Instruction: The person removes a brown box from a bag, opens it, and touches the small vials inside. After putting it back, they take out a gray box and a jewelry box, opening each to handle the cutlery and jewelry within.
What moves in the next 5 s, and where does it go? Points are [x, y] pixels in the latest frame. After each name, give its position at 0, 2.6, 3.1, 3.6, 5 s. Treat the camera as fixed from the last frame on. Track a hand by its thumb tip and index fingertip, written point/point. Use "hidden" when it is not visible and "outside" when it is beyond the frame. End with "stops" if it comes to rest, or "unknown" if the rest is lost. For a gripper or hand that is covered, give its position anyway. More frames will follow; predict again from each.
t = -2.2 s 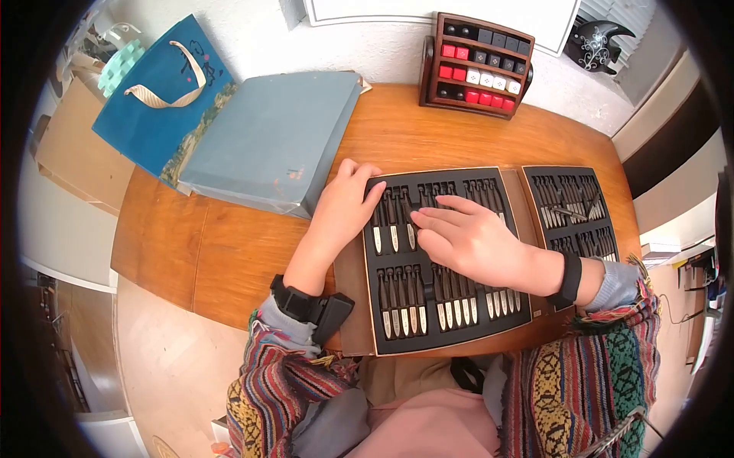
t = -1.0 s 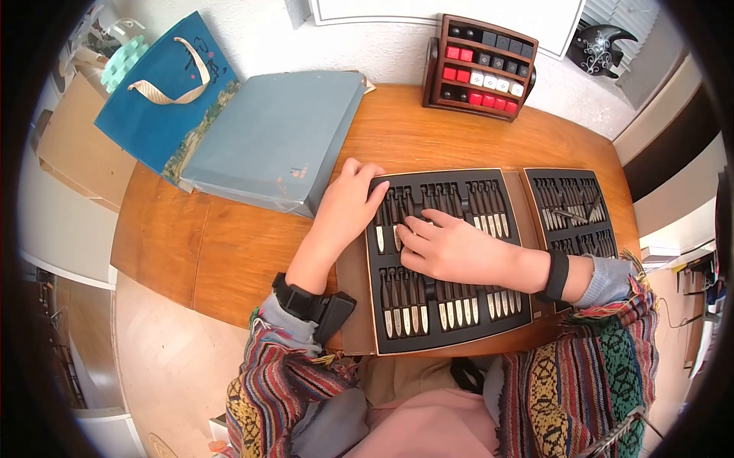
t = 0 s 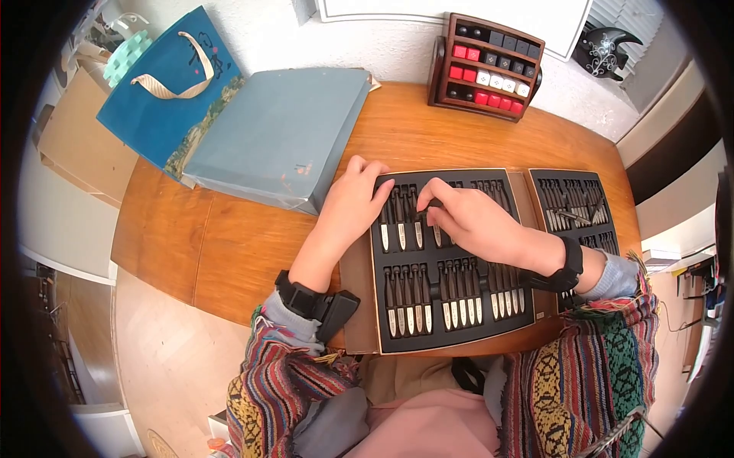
small dark brown utensil: hidden [420, 219] [424, 221] [439, 231] [451, 245]
right hand: [435, 211]/[428, 203] [444, 214]/[439, 204] [447, 215]/[443, 205] [462, 263]/[462, 254] [470, 256]/[481, 242]

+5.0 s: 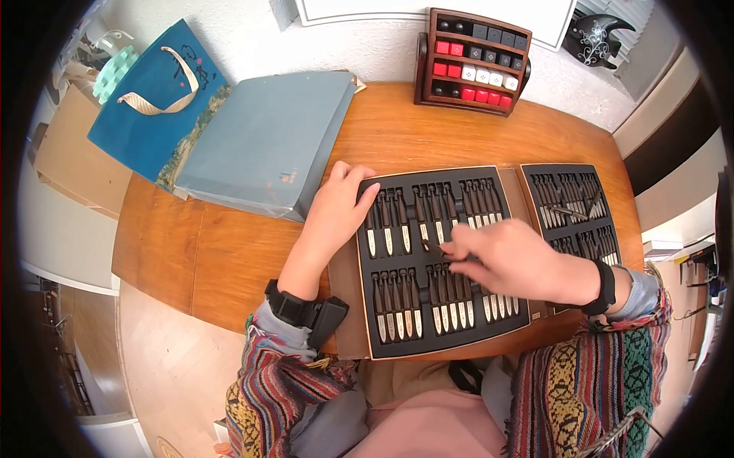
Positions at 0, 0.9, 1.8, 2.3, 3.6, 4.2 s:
small dark brown utensil: [437, 248] [441, 208] [478, 197] [481, 211] [406, 192] [370, 211]
left hand: [375, 186]/[369, 177] [375, 186]/[370, 176] [376, 184]/[372, 174] [378, 185]/[374, 174] [376, 173]/[378, 178] [384, 207]/[368, 205]
right hand: [457, 258]/[469, 244] [466, 206]/[477, 215] [496, 180]/[512, 192] [497, 181]/[510, 195] [490, 192]/[476, 193] [493, 188]/[476, 195]

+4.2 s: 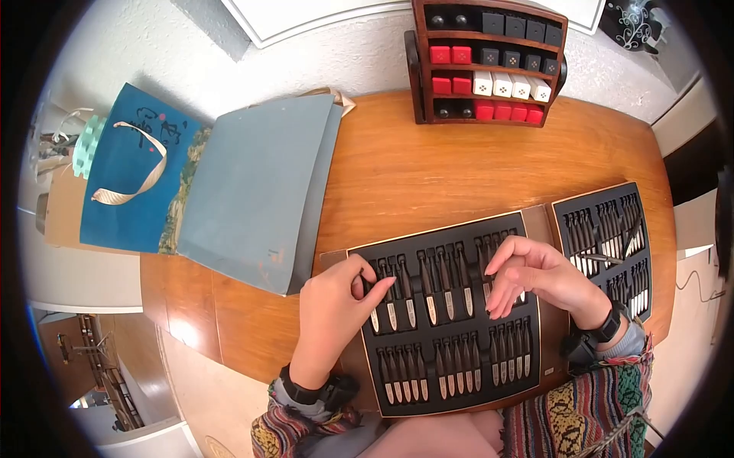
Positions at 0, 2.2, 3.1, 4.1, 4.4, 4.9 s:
small dark brown utensil: [369, 286] [373, 291] [378, 296] [377, 299] stops
left hand: [385, 279]/[367, 281] [370, 261]/[371, 257] [380, 289]/[369, 241] [382, 268]/[368, 242] [378, 263]/[369, 242] [367, 251]/[367, 240]
right hand: [508, 270]/[489, 273] [508, 261]/[489, 270] [508, 260]/[489, 272] [506, 265]/[486, 276] [507, 265]/[487, 275] [549, 304]/[543, 260]

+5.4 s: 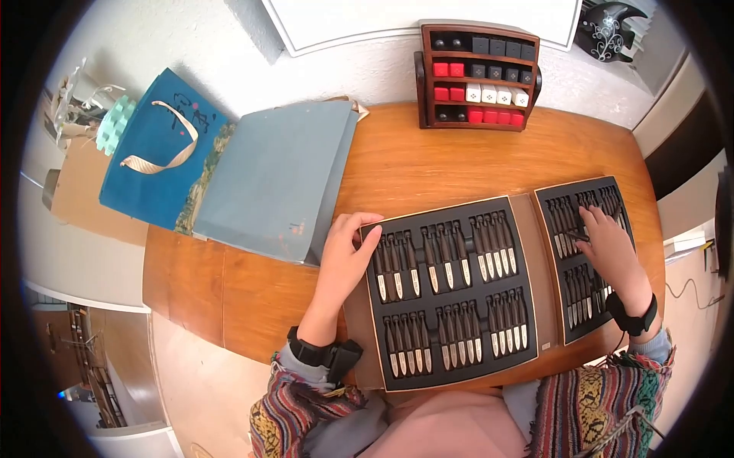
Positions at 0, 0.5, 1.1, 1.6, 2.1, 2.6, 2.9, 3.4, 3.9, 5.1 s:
small dark brown utensil: [577, 236] [582, 226] [402, 257] [407, 239] [406, 237] [406, 238] [409, 233] [408, 233] [406, 236] [401, 229]
right hand: [585, 243]/[583, 212] [585, 231]/[585, 219] [396, 241]/[393, 253] [406, 221]/[395, 238] [406, 219]/[399, 233] [406, 219]/[399, 234] [407, 215]/[401, 233] [407, 214]/[402, 232] [406, 233]/[400, 238] [407, 229]/[388, 211]

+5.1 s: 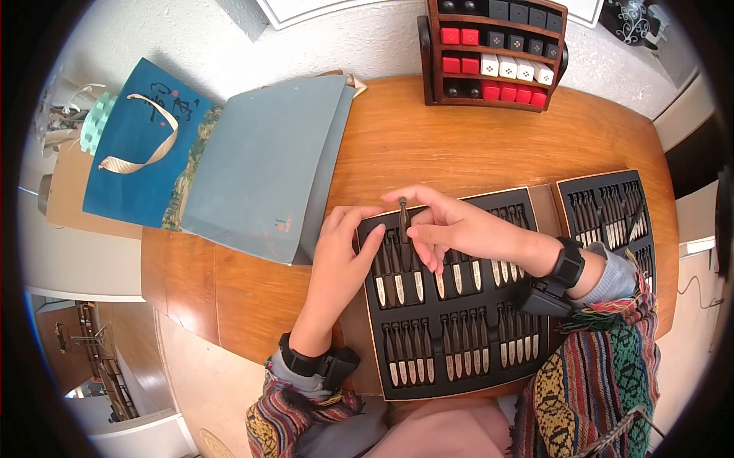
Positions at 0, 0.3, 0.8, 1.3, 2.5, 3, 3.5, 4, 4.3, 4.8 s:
right hand: [410, 228]/[387, 204] [411, 227]/[387, 196] [412, 229]/[387, 198] [412, 229]/[387, 201] [411, 229]/[384, 214] [421, 225]/[395, 206] [601, 223]/[603, 173] [617, 242]/[626, 207] [623, 239]/[633, 202] [619, 246]/[628, 210]

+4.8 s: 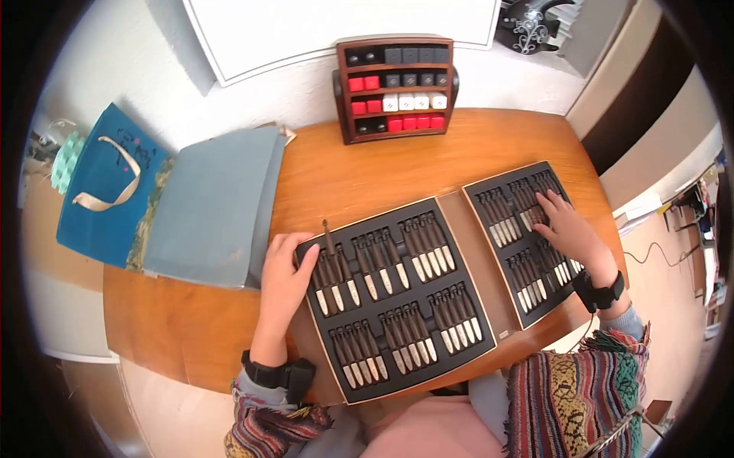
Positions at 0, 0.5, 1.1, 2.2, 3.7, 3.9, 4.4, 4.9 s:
small brown utensil with silver tip: [536, 194] [536, 194] [536, 194] hidden [404, 295] [408, 296] [414, 296] [417, 285]
right hand: [539, 227]/[541, 194] [533, 244]/[529, 212] [540, 215]/[546, 186] [524, 283]/[527, 250] [408, 267]/[387, 259] [407, 269]/[396, 262] [408, 268]/[405, 262] [409, 255]/[412, 251]

